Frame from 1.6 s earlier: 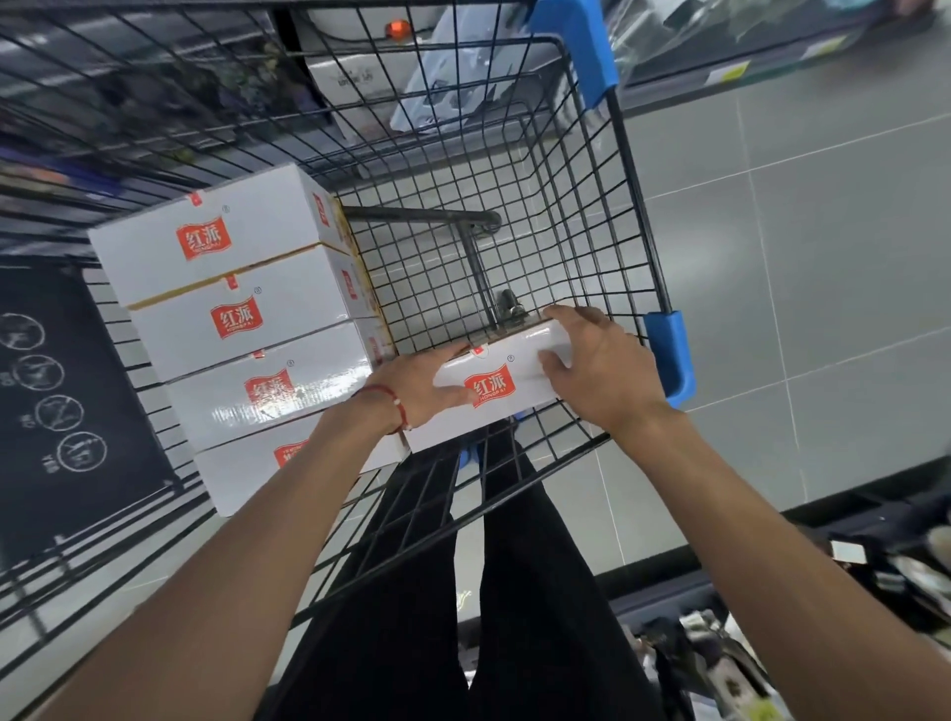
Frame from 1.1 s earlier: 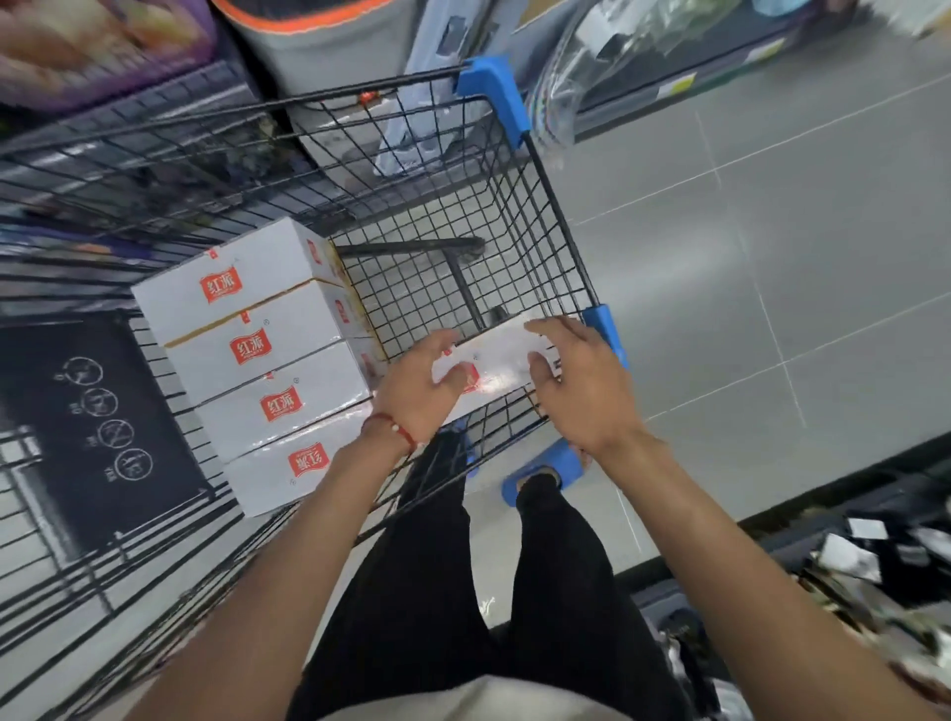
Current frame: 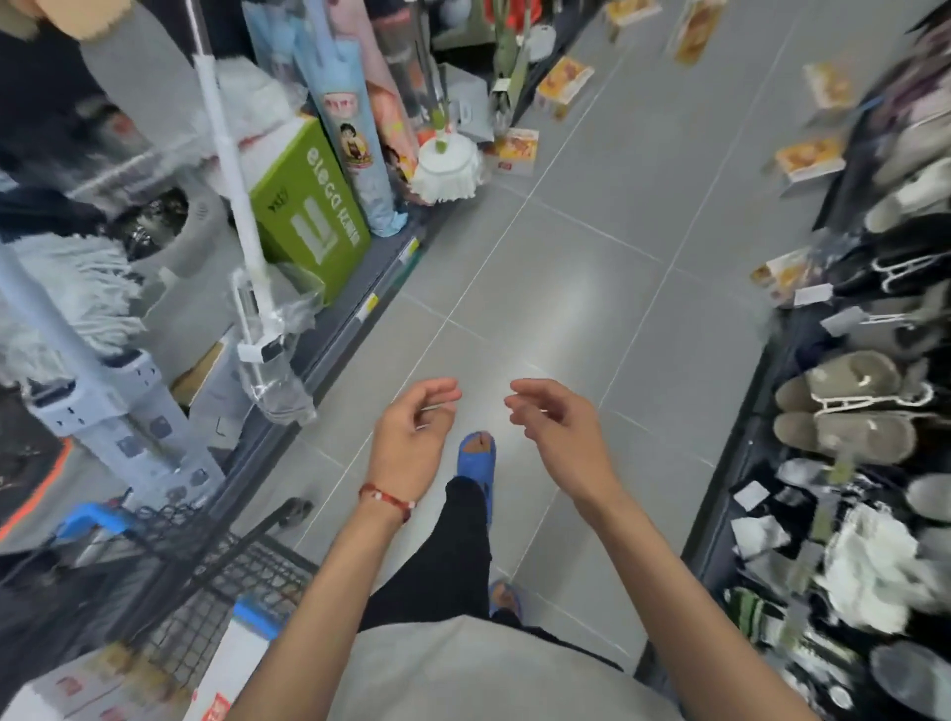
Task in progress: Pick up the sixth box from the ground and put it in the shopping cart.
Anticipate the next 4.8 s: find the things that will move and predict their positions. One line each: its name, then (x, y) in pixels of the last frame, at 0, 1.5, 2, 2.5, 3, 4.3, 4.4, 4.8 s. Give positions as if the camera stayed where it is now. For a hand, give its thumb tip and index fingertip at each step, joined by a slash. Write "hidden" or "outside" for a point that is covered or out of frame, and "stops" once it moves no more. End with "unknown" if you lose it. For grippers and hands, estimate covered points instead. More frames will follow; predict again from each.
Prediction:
left hand: (447, 410)/(458, 386) outside outside outside outside (715, 1)/outside outside outside
right hand: (517, 405)/(508, 388) outside outside outside outside (741, 5)/(734, 11) outside/(734, 9) (719, 19)/(716, 37)

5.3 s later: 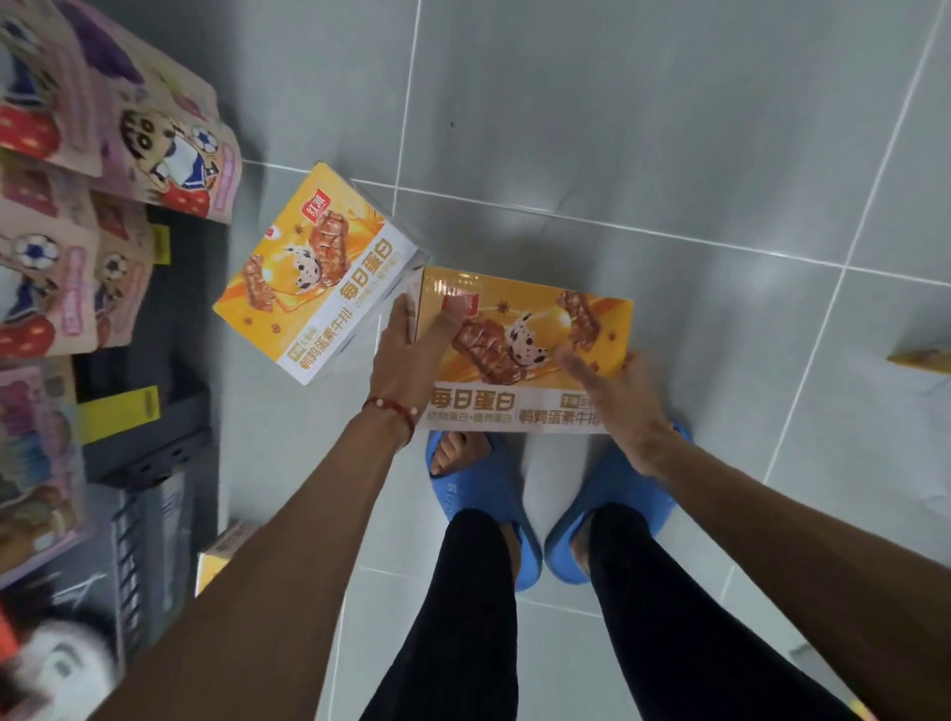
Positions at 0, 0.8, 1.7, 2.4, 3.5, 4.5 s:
white and orange snack box: (520, 351) outside hidden hidden outside outside

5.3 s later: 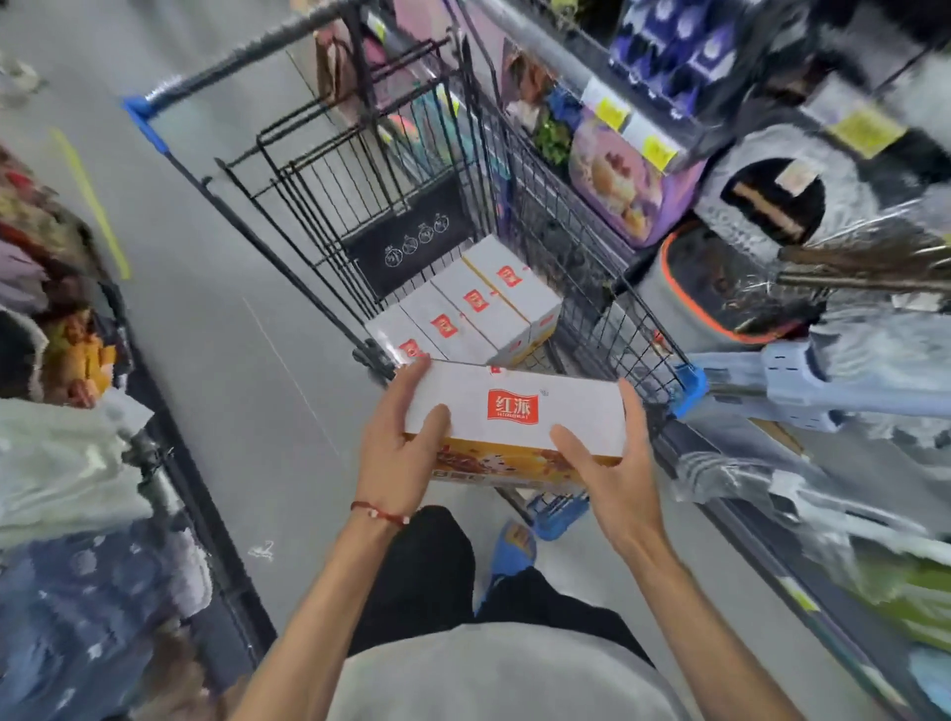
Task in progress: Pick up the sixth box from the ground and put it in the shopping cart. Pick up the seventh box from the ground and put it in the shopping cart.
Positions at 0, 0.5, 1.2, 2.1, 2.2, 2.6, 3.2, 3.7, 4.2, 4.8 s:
white and orange snack box: (513, 422) (551, 349) (543, 400) (533, 410) stops
left hand: (440, 410)/(431, 360) (509, 323)/(507, 283) (518, 375)/(534, 353) (506, 388)/(525, 365) (503, 394)/(526, 369) (491, 386)/(508, 364) (507, 393)/(517, 365) (513, 415)/(534, 387) (570, 633)/(609, 608) outside
right hand: (558, 435)/(615, 380) (548, 389)/(632, 370) (540, 417)/(605, 418) (546, 429)/(590, 441) (544, 429)/(585, 442) (542, 428)/(586, 441) (540, 431)/(581, 444) (544, 451)/(582, 446) (596, 695)/(638, 690) outside

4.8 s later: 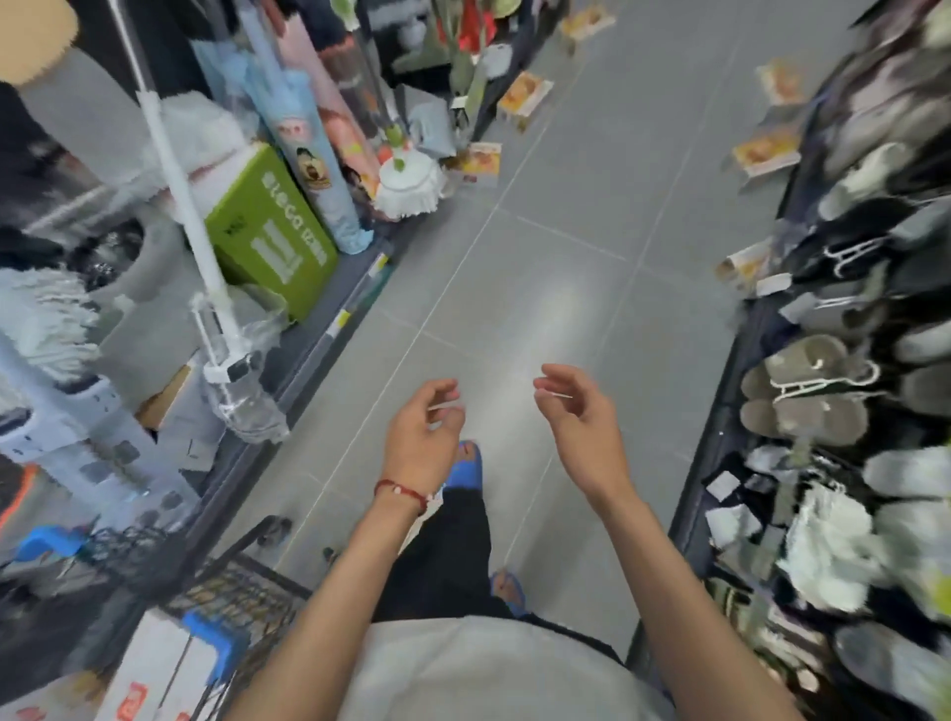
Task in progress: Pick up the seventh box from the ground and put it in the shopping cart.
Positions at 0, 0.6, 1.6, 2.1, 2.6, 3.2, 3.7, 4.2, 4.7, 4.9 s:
left hand: (452, 410)/(458, 387) (551, 144)/(562, 126) outside (525, 55)/(525, 62) (512, 148)/(513, 156) (493, 160)/(476, 172) (489, 167)/(478, 162) (486, 162)/(462, 182) (474, 170)/(470, 192) (478, 173)/(471, 186)
right hand: (542, 394)/(539, 372) (612, 152)/(615, 143) outside (550, 67)/(544, 69) (533, 123)/(530, 126) (498, 148)/(497, 148) (506, 165)/(513, 163) (501, 146)/(505, 144) (491, 150)/(495, 149) (490, 151)/(499, 149)

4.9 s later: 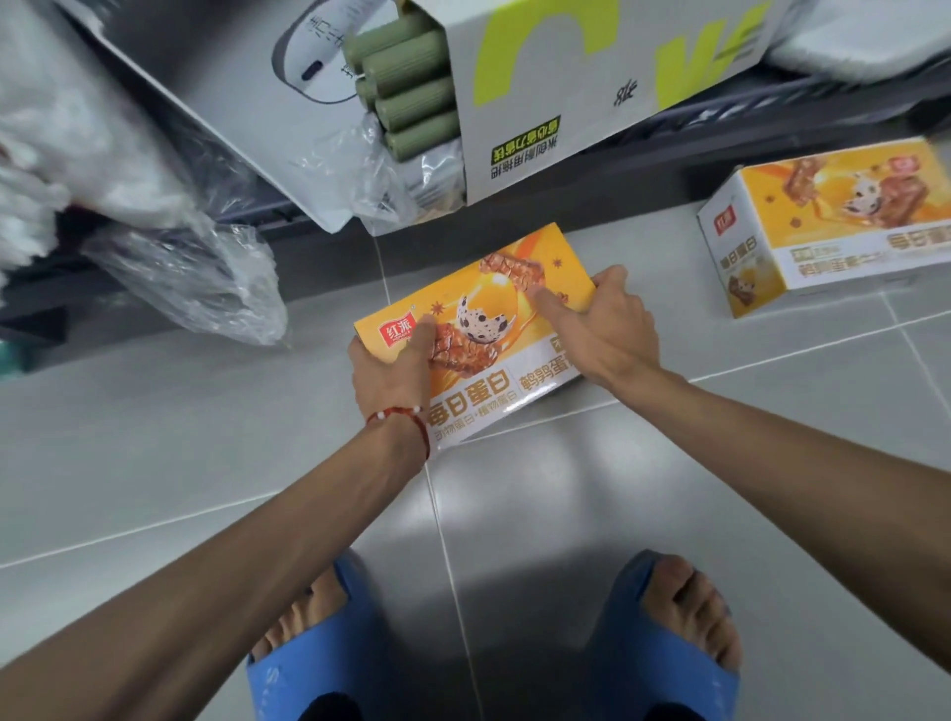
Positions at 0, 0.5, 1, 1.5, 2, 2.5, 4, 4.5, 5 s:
white and orange snack box: (480, 332) (489, 433) hidden hidden hidden hidden hidden hidden hidden
left hand: (423, 319)/(390, 333) (401, 382)/(339, 413) unknown
right hand: (529, 285)/(580, 294) (596, 336)/(667, 382) unknown

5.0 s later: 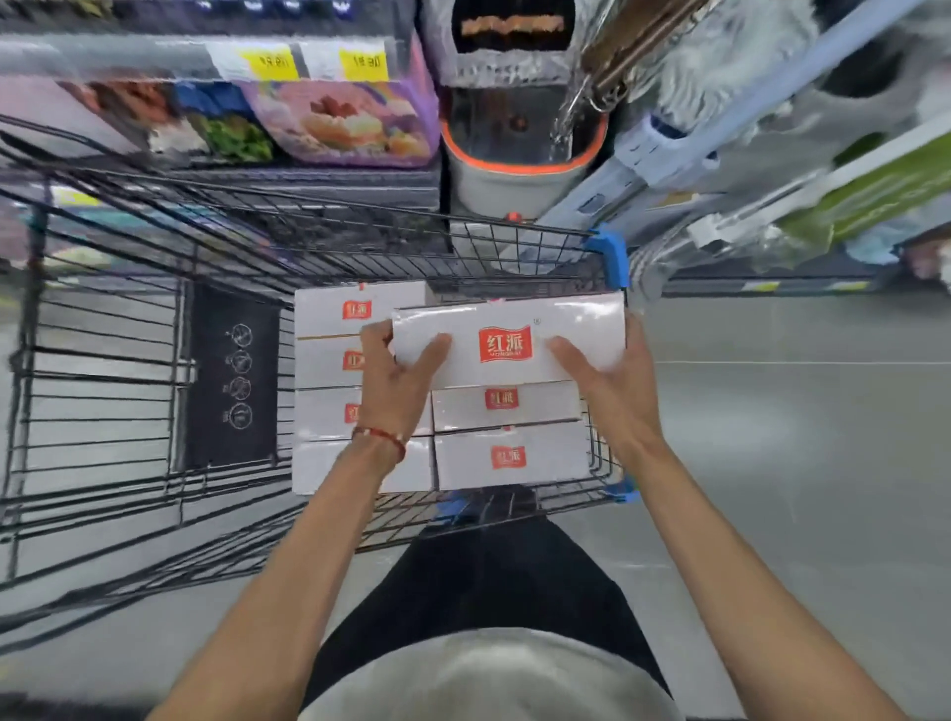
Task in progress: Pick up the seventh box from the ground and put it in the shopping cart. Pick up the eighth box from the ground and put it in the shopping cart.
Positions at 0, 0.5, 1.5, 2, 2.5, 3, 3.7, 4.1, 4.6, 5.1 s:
left hand: (446, 342)/(409, 331) (462, 332)/(440, 330) (457, 349)/(400, 328) (452, 358)/(406, 329) (488, 427)/(477, 388) (736, 575)/(749, 542) outside outside outside outside
right hand: (550, 342)/(594, 304) (539, 331)/(574, 305) (533, 343)/(558, 327) (548, 362)/(556, 349) (613, 464)/(614, 450) (813, 697)/(823, 675) outside outside outside outside

